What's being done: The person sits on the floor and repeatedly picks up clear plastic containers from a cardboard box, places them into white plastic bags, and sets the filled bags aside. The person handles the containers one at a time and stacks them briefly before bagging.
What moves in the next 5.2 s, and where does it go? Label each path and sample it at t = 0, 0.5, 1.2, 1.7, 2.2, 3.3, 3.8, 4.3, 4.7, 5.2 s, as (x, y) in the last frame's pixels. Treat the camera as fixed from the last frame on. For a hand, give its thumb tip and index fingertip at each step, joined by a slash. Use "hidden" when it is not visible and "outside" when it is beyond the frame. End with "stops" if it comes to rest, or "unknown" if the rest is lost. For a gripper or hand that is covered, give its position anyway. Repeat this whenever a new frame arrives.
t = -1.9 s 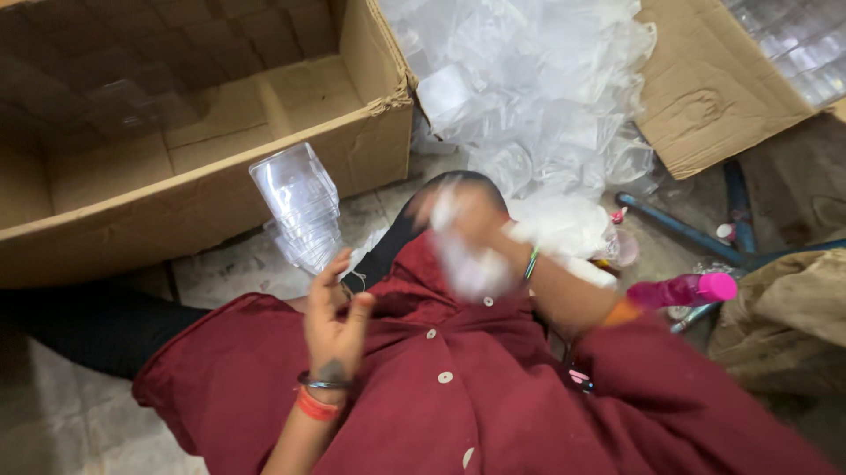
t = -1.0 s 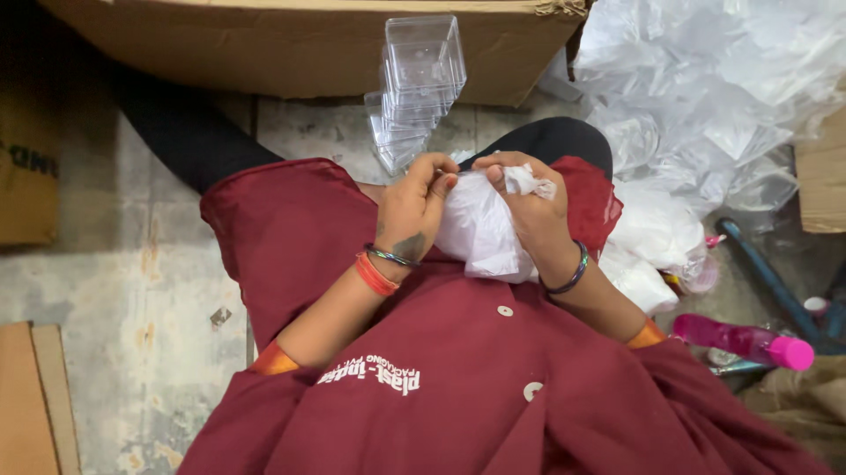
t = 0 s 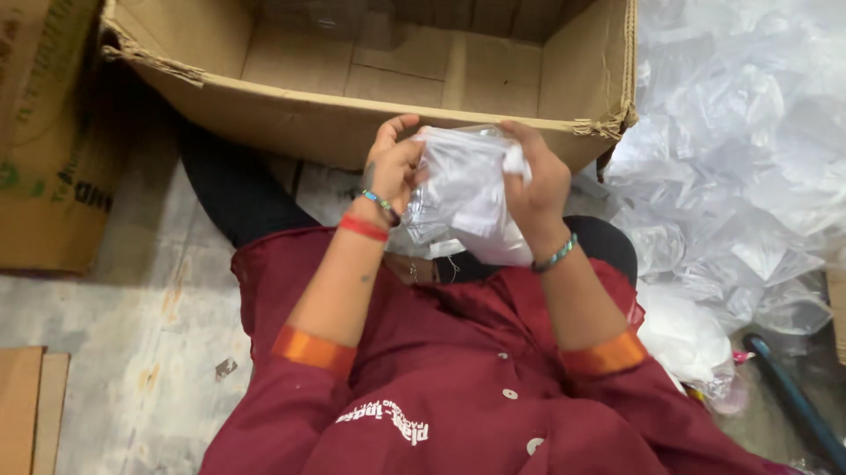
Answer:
bunch of white plastic bags: (500, 235) (486, 266) (588, 319) (610, 190) (509, 262) (484, 283) (480, 284) (499, 284) (485, 233) (490, 284)
clear plastic container: (456, 169) (462, 175) (568, 190) hidden hidden hidden hidden hidden hidden hidden
clear plastic container: hidden hidden (456, 169) (456, 169) (456, 169) (456, 169) (456, 169) (456, 169) (444, 184) (446, 194)
thin translucent plastic bag: (459, 178) (472, 168) (560, 202) hidden hidden hidden hidden hidden hidden hidden
thin translucent plastic bag: hidden hidden hidden hidden hidden hidden (472, 251) (474, 219) (448, 190) (458, 196)
left hand: (423, 146)/(417, 122) (420, 158)/(421, 145) (491, 209)/(480, 183) (523, 227)/(505, 182) (494, 234)/(484, 216) (457, 218)/(451, 213) (455, 218)/(453, 222) (402, 173)/(406, 169) (409, 168)/(404, 147) (412, 187)/(414, 171)
right hand: (512, 152)/(511, 124) (497, 177)/(489, 167) (601, 216)/(586, 215) (653, 120)/(661, 124) (541, 182)/(520, 193) (492, 215)/(491, 210) (488, 213)/(487, 216) (490, 193)/(487, 196) (483, 178)/(482, 154) (468, 189)/(463, 175)

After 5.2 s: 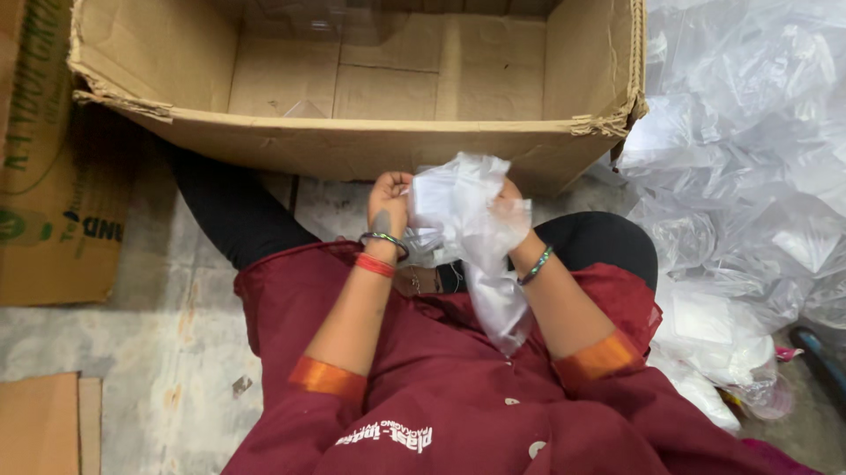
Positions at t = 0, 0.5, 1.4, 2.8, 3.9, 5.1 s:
bunch of white plastic bags: (497, 290) (532, 329) (674, 183) (509, 291) (515, 306) (485, 294)
clear plastic container: (443, 201) (434, 261) (731, 82) hidden hidden hidden
clear plastic container: hidden hidden hidden hidden (428, 207) (431, 225)
thin translucent plastic bag: (459, 198) (431, 259) (728, 84) hidden hidden hidden
thin translucent plastic bag: hidden hidden hidden (397, 196) (505, 256) (437, 232)
left hand: (411, 192)/(411, 176) (382, 215)/(393, 219) (423, 231)/(395, 196) (377, 220)/(364, 217) (427, 236)/(427, 235) (394, 211)/(390, 200)
right hand: (468, 192)/(463, 176) (501, 280)/(483, 255) (794, 56)/(765, 49) (460, 228)/(432, 214) (486, 278)/(459, 283) (458, 202)/(459, 191)

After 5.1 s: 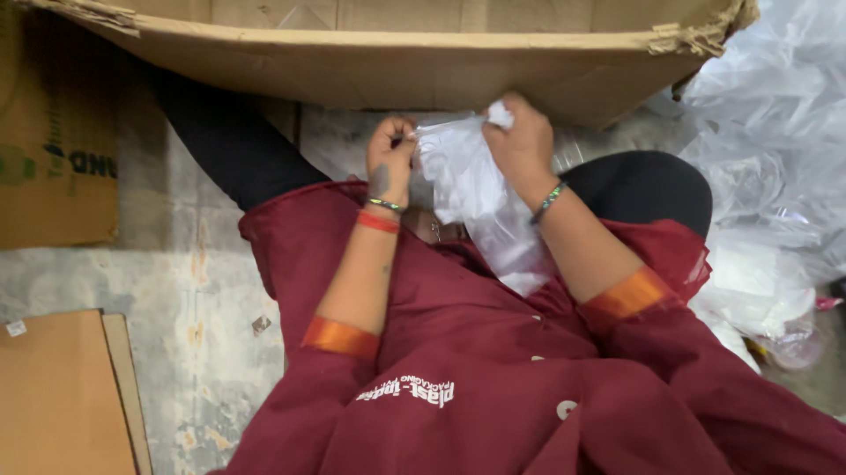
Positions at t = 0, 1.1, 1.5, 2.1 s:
bunch of white plastic bags: (509, 237) (510, 236) (545, 320) (620, 289)
clear plastic container: (452, 161) (421, 189) (468, 264) (581, 131)
thin translucent plastic bag: (459, 169) (410, 177) (469, 259) (584, 139)
left hand: (411, 145)/(407, 131) (374, 126)/(383, 119) (466, 202)/(477, 222) (404, 182)/(402, 156)
right hand: (484, 134)/(486, 121) (486, 168)/(484, 159) (498, 278)/(483, 229) (619, 211)/(596, 168)

